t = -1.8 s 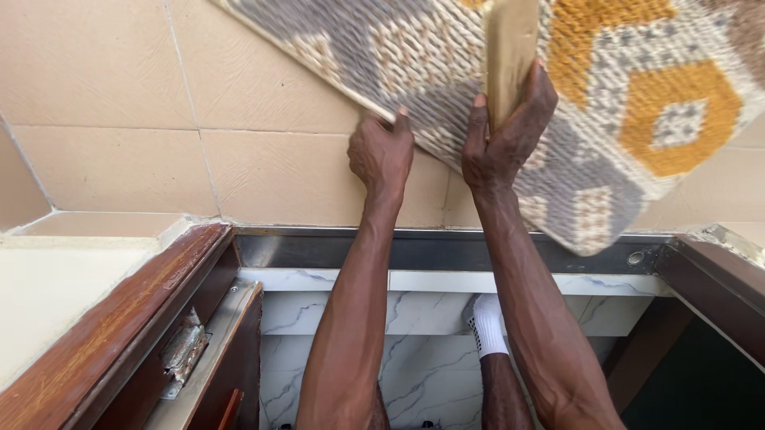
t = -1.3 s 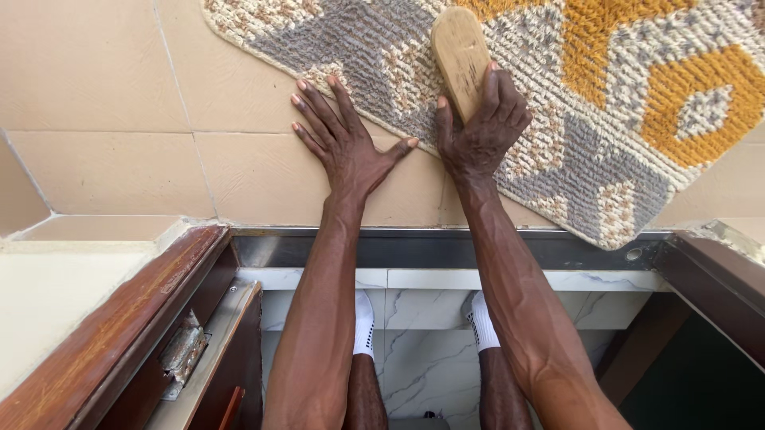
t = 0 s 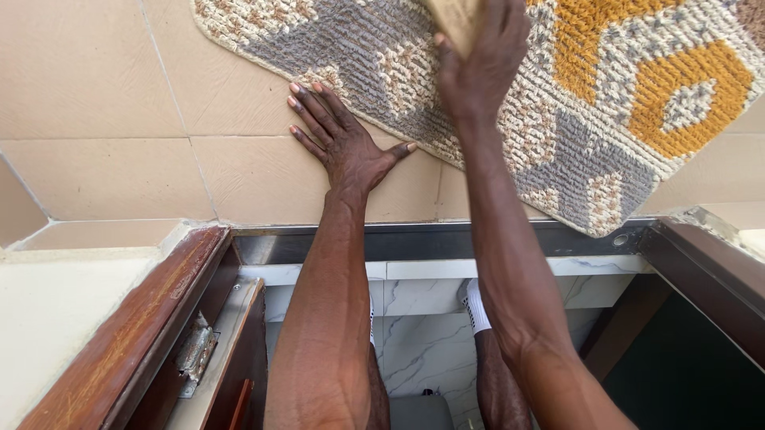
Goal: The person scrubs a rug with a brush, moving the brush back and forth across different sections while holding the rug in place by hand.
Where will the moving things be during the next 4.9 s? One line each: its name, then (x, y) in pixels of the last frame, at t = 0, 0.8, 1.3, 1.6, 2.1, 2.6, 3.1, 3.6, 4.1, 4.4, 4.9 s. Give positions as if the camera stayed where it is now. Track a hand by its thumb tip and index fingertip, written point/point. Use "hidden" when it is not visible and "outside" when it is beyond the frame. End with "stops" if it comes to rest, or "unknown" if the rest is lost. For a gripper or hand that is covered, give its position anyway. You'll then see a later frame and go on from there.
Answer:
wooden scrub brush: (457, 17) (408, 102) (458, 48) (415, 68) (415, 37) (426, 19) (429, 38) (389, 62) (350, 51) (361, 56) (354, 60)
left hand: (417, 145)/(316, 87) (420, 143)/(317, 85) (422, 141)/(316, 82) (420, 143)/(318, 83) (417, 144)/(319, 83) (417, 140)/(315, 85) (414, 139)/(317, 88) (395, 126)/(314, 89) (396, 128)/(318, 89) (401, 130)/(322, 87) (420, 138)/(319, 87)
right hand: (439, 43)/(476, 2) (418, 141)/(436, 92) (438, 94)/(469, 51) (421, 118)/(436, 69) (412, 93)/(434, 40) (405, 66)/(436, 15) (393, 81)/(432, 40) (353, 92)/(407, 58) (342, 97)/(388, 39) (353, 99)/(386, 40) (402, 36)/outside

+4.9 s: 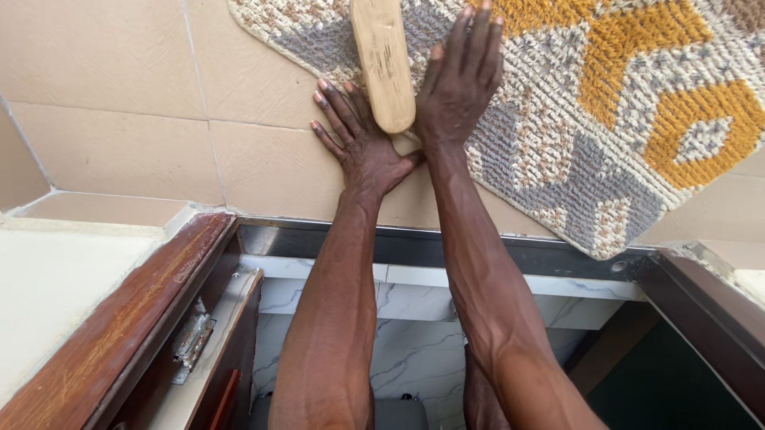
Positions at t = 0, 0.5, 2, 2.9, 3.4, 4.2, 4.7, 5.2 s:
wooden scrub brush: (382, 62) (382, 62) (332, 36) (404, 18) (393, 27) (323, 31) (337, 10) (320, 36)
left hand: (436, 148)/(343, 84) (401, 153)/(343, 99) (358, 65)/(303, 20) (395, 55)/(358, 2) (385, 63)/(341, 9) (334, 65)/(278, 25) (339, 36)/outside outside
right hand: (433, 45)/(465, 10) (416, 50)/(464, 11) (420, 47)/(458, 7) (423, 46)/(460, 6) (422, 48)/(459, 6) (421, 52)/(458, 9) (417, 51)/(456, 8) (422, 47)/(462, 3)

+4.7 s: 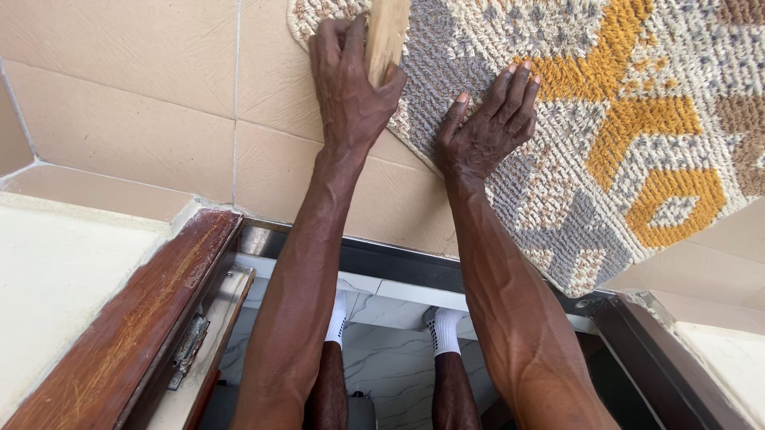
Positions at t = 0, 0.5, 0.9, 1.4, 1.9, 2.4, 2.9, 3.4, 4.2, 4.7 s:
patterned grey, cream and orange rug: (568, 117) (568, 117) (582, 140) (543, 125) (537, 132) (568, 101) stops
wooden scrub brush: (386, 33) (363, 54) (363, 54) (432, 192) (463, 191) (474, 142) (523, 77) (536, 58) (497, 29) (495, 42)
left hand: (393, 68)/(361, 15) outside (337, 24)/(304, 1) (393, 193)/(371, 179) (426, 219)/(391, 149) (439, 197)/(403, 109) (430, 201)/(399, 100) (433, 201)/(402, 99) stops
right hand: (465, 97)/(512, 69) (471, 95)/(519, 66) (467, 108)/(510, 78) (439, 188)/(480, 156) (448, 209)/(492, 188) (457, 176)/(506, 161) (504, 104)/(567, 95) (515, 78)/(579, 60) (484, 58)/(537, 24) (486, 72)/(532, 38)

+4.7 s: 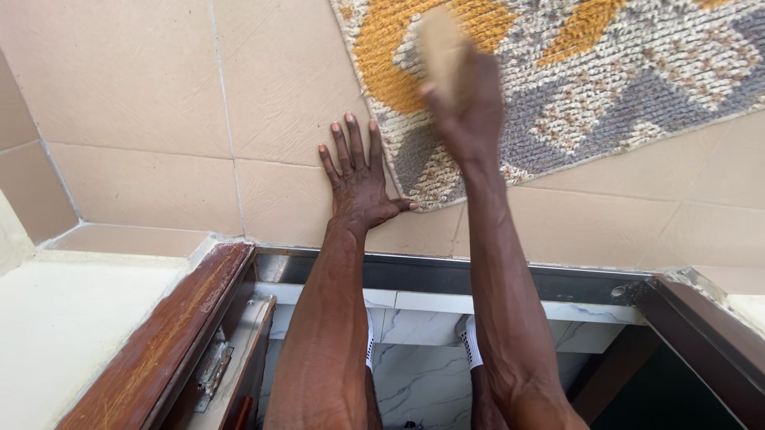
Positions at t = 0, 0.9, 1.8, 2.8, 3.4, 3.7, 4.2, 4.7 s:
wooden scrub brush: (442, 57) (486, 113) (448, 147) (389, 128) (410, 180) (453, 147) (468, 159) (495, 171)
right hand: (429, 85)/(462, 47) (457, 135)/(492, 98) (442, 180)/(471, 142) (397, 165)/(423, 127) (417, 214)/(433, 173) (447, 177)/(478, 141) (457, 191)/(487, 153) (473, 196)/(504, 169)

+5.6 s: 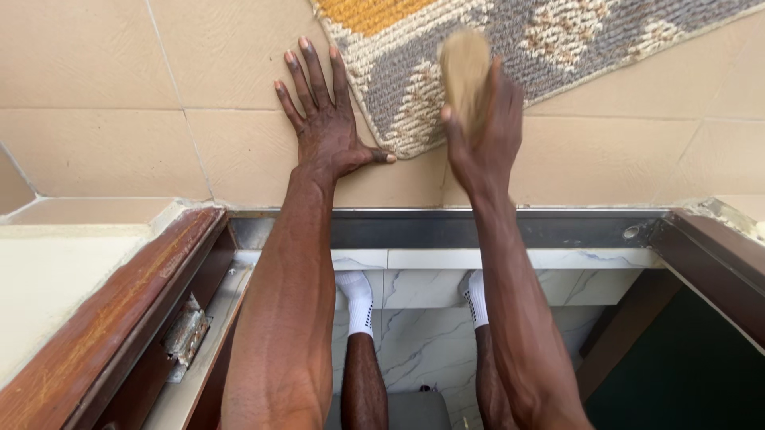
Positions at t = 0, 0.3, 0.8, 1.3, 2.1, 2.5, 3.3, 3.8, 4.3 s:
patterned grey, cream and orange rug: (508, 36) (508, 36) (508, 36) (525, 32) (543, 41) (543, 41) (526, 57) (515, 67) (532, 51)
wooden scrub brush: (466, 78) (454, 18) (458, 14) (465, 21) (462, 19) (459, 12) (457, 25) (434, 57) (437, 45)
left hand: (394, 159)/(325, 48) (392, 161)/(322, 46) (358, 25)/(289, 7) (350, 4)/(337, 3) (352, 110)/(338, 122) (350, 5)/outside unknown
right hand: (446, 108)/(495, 63) (443, 60)/(478, 26) (445, 65)/(475, 25) (450, 70)/(478, 34) (445, 55)/(490, 22) (444, 58)/(490, 21) (443, 60)/(487, 26) (416, 86)/(459, 48) (419, 69)/(466, 19)

